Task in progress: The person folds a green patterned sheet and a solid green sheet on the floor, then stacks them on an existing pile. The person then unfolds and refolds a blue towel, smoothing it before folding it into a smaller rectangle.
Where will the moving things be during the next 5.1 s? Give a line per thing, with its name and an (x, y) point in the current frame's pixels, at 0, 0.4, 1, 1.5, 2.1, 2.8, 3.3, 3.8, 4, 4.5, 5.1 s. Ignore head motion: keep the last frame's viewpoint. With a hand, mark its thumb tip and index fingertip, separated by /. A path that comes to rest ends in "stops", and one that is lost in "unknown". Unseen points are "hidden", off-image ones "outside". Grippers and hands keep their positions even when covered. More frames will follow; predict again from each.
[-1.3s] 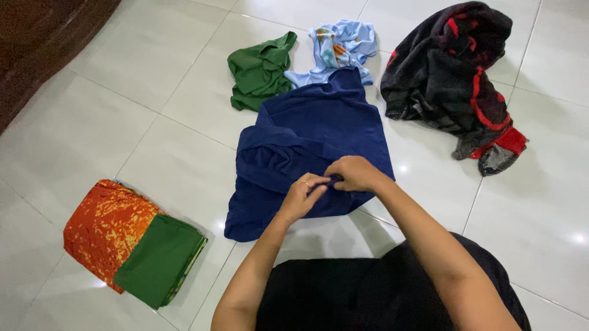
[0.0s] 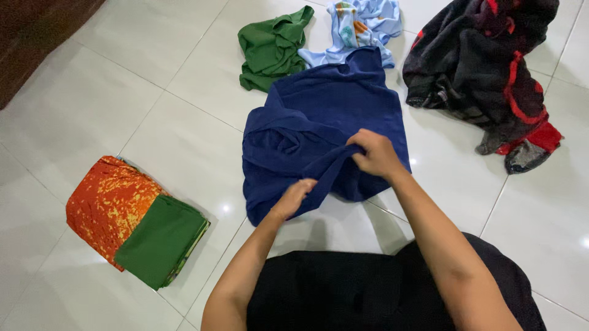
dark blue towel: (322, 138) (321, 135) (324, 134) (322, 134) (325, 131) (329, 130) (331, 139) (336, 148) (337, 144) (323, 132) (319, 114)
left hand: (312, 188)/(316, 183) (305, 186)/(280, 161) (261, 170)/(258, 166) (245, 161)/(239, 164) (204, 189)/(203, 184) (203, 202)/(215, 195) (201, 190)/(189, 176) (169, 176)/(160, 172) (159, 175)/(171, 161) (147, 155)/(165, 146) (104, 128)/(103, 123)
right hand: (354, 156)/(350, 147) (370, 156)/(361, 147) (375, 137)/(375, 125) (379, 134)/(377, 126) (388, 111)/(382, 109) (402, 118)/(403, 109) (390, 144)/(391, 134) (408, 133)/(421, 116) (425, 100)/(441, 88) (468, 21)/(447, 13) outside

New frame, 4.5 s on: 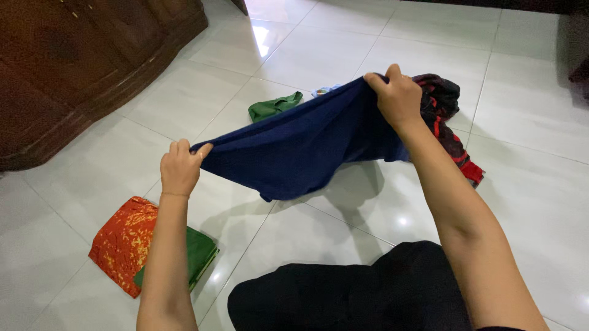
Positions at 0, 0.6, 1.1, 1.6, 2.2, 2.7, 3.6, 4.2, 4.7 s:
dark blue towel: (308, 140) (306, 128) (317, 140) (316, 164) (309, 134) (321, 98) (333, 119) (306, 131) (314, 180)
left hand: (195, 153)/(208, 148) (174, 133)/(172, 131) (216, 132)/(212, 125) (220, 148)/(219, 147) (236, 117)/(226, 121) (231, 105)/(220, 88) (234, 119)/(257, 119) (210, 95)/(200, 84) (240, 150)/(234, 140)
right hand: (378, 83)/(367, 79) (386, 55)/(389, 51) (393, 66)/(397, 62) (372, 140)/(378, 125) (376, 92)/(361, 93) (422, 46)/(404, 35) (412, 42)/(401, 35) (403, 52)/(402, 44) (385, 132)/(393, 126)

